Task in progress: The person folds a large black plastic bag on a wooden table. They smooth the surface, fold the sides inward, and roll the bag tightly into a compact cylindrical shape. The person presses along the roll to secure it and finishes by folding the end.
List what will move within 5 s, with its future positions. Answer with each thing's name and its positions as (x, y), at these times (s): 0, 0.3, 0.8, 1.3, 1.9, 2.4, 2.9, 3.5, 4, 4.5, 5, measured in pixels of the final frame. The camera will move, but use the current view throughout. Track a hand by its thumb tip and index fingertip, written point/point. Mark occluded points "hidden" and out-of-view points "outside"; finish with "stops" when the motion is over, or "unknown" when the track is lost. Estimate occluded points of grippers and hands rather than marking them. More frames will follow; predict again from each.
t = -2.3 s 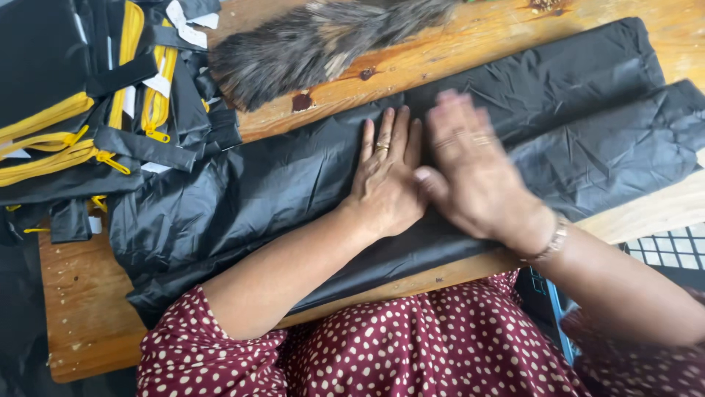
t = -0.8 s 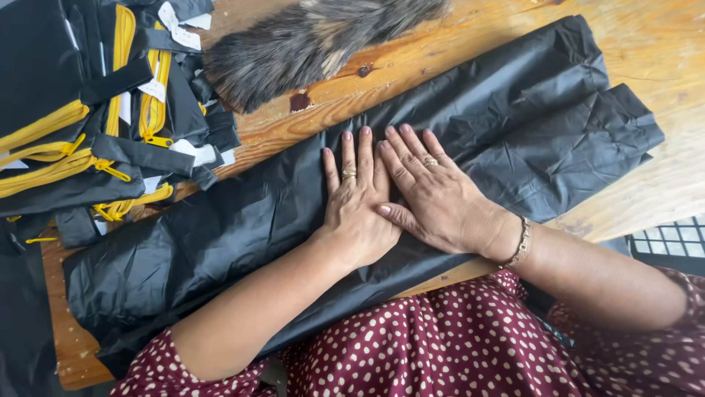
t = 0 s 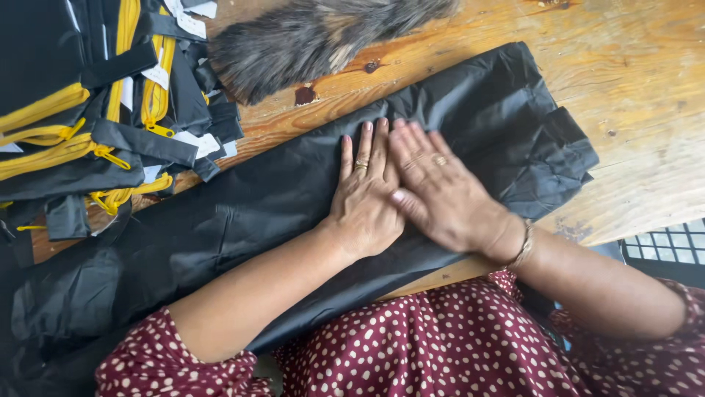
left hand: (408, 198)/(398, 136) (413, 183)/(396, 131) (416, 184)/(397, 131) (414, 185)/(397, 132) (416, 185)/(400, 130) (430, 190)/(410, 126) (433, 187)/(410, 126) (427, 200)/(417, 160) (416, 194)/(402, 179) (491, 164)/(461, 115) (506, 119)/(491, 109)
right hand: (390, 194)/(392, 131) (424, 143)/(452, 81) (438, 108)/(465, 61) (430, 114)/(450, 63) (421, 174)/(438, 107) (447, 161)/(458, 102) (498, 187)/(498, 159) (448, 188)/(445, 160) (400, 241)/(420, 185) (390, 243)/(409, 178) (393, 247)/(445, 164)

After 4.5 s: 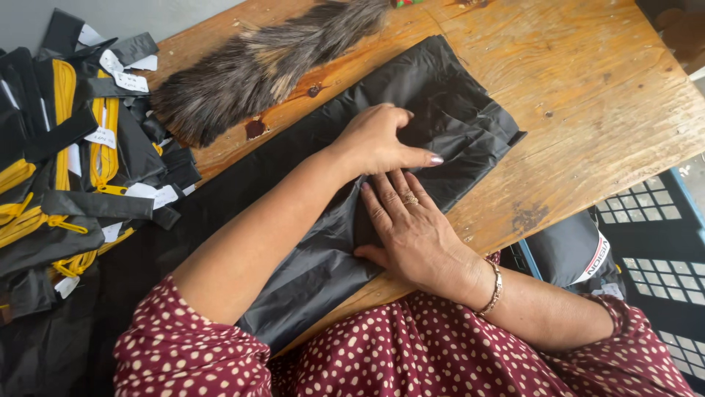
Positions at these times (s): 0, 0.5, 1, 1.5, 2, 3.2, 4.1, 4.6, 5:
large black plastic bag: (270, 245) (272, 243) (276, 238) (273, 235) (271, 233) (266, 222) (266, 223) (281, 218) (352, 183)
left hand: (439, 158)/(408, 114) (444, 113)/(432, 105) (418, 137)/(428, 118) (416, 142)/(440, 114) (419, 143)/(432, 116) (395, 196)/(391, 150) (397, 191)/(391, 147) (388, 201)/(389, 167) (359, 207)/(352, 207)
right hand: (357, 250)/(363, 185) (359, 254)/(394, 166) (400, 192)/(441, 137) (419, 177)/(448, 120) (414, 181)/(435, 123) (393, 185)/(404, 130) (404, 164)/(417, 97) (394, 151)/(390, 99) (423, 155)/(420, 102)

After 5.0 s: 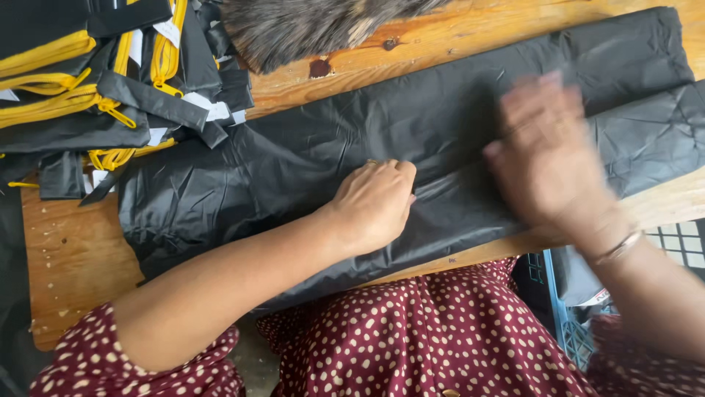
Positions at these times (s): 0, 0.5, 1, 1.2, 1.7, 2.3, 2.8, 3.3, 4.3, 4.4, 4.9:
large black plastic bag: (410, 165) (428, 165) (452, 157) (468, 151) (479, 149) (482, 133) (482, 129) (477, 130) (486, 118) (489, 119) (496, 120)
left hand: (411, 191)/(403, 190) (423, 203)/(404, 182) (404, 194)/(390, 189) (402, 207)/(379, 189) (367, 180)/(389, 180) (362, 168)/(398, 168) (375, 155)/(401, 159) (394, 155)/(404, 148) (401, 166)/(400, 132) stops
right hand: (492, 154)/(504, 99) (484, 169)/(481, 164) (422, 190)/(435, 174) (449, 170)/(464, 159) (422, 216)/(430, 148) (493, 142)/(513, 84) (454, 154)/(473, 88) (458, 161)/(488, 94) (420, 115)/(419, 68) (452, 88)/(465, 42) (421, 101)/(433, 57)

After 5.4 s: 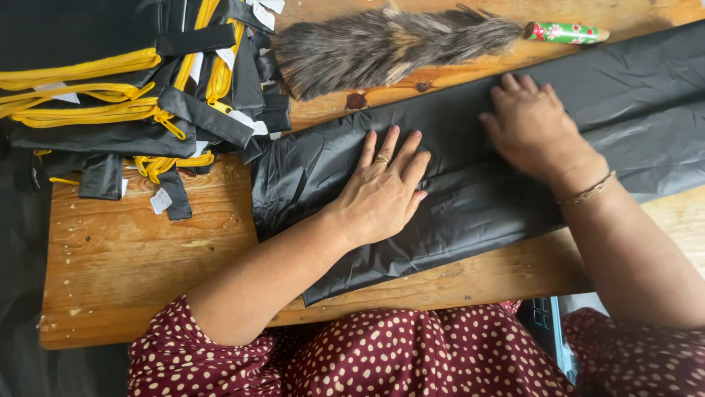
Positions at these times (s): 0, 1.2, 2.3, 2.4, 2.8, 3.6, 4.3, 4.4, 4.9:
large black plastic bag: (518, 154) (487, 176) (469, 205) (468, 205) (469, 204) (484, 204) (486, 203) (486, 203) (488, 195)
left hand: (422, 194)/(423, 161) (435, 226)/(402, 220) (414, 233)/(399, 246) (401, 234)/(372, 266) (395, 221)/(368, 240) (453, 193)/(432, 146) (445, 236)/(474, 178) (445, 233)/(481, 185) (440, 217)/(484, 198)
right hand: (478, 120)/(493, 97) (497, 140)/(502, 132) (467, 239)/(472, 250) (465, 236)/(468, 247) (461, 230)/(468, 247) (480, 236)/(476, 232) (457, 253)/(469, 236) (460, 251)/(476, 234) (471, 233)/(483, 230)

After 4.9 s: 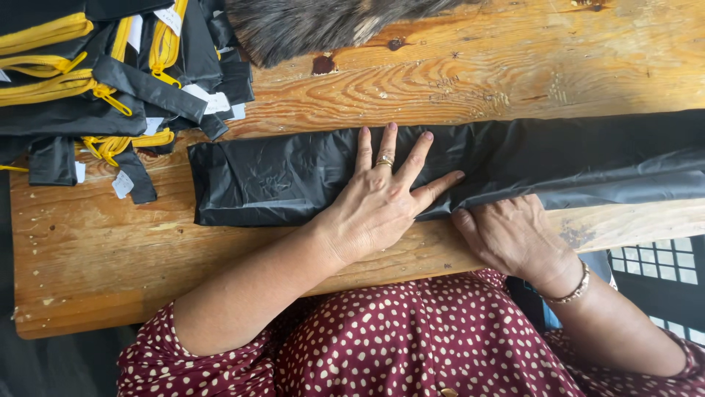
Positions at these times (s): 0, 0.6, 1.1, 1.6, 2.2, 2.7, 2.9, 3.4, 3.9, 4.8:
large black plastic bag: (468, 168) (460, 149) (464, 153) (462, 151) (484, 150) stops
left hand: (416, 194)/(462, 171) (430, 190)/(444, 145) (412, 160)/(381, 106) (407, 167)/(382, 107) (433, 173)/(417, 102) (390, 140)/(362, 88) (376, 132)/(345, 84) (444, 139)/(422, 83) (352, 133)/(316, 88) (345, 128)/(313, 81)
right hand: (452, 209)/(466, 205) (442, 221)/(431, 200) (520, 156)/(490, 139) (394, 193)/(405, 119) (417, 166)/(413, 107) (419, 169)/(427, 104) stops

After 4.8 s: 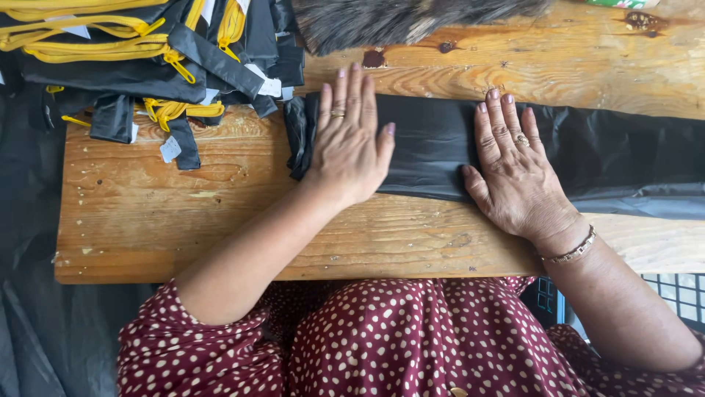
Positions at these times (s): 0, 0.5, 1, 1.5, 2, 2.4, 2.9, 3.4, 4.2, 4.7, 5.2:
large black plastic bag: (529, 156) (531, 157) (534, 154) (527, 153) (524, 146) (533, 149) (530, 149) (531, 138) (535, 142) stops
left hand: (393, 122)/(367, 74) (465, 117)/(444, 70) (373, 115)/(338, 67) (459, 92)/(432, 130) (478, 117)/(474, 94) (476, 156)/(471, 97) (473, 139)/(479, 99) (464, 171)/(481, 122) (461, 179)/(480, 124) (464, 181)/(451, 100) (449, 174)/(446, 100)
right hand: (464, 169)/(478, 108) (465, 167)/(479, 108) (465, 168)/(479, 107) (467, 193)/(477, 148) (401, 227)/(418, 184) (408, 226)/(412, 196) (477, 221)/(496, 196) (465, 198)/(490, 194) (532, 165)/(593, 111) (507, 143)/(543, 86) (436, 165)/(461, 97)

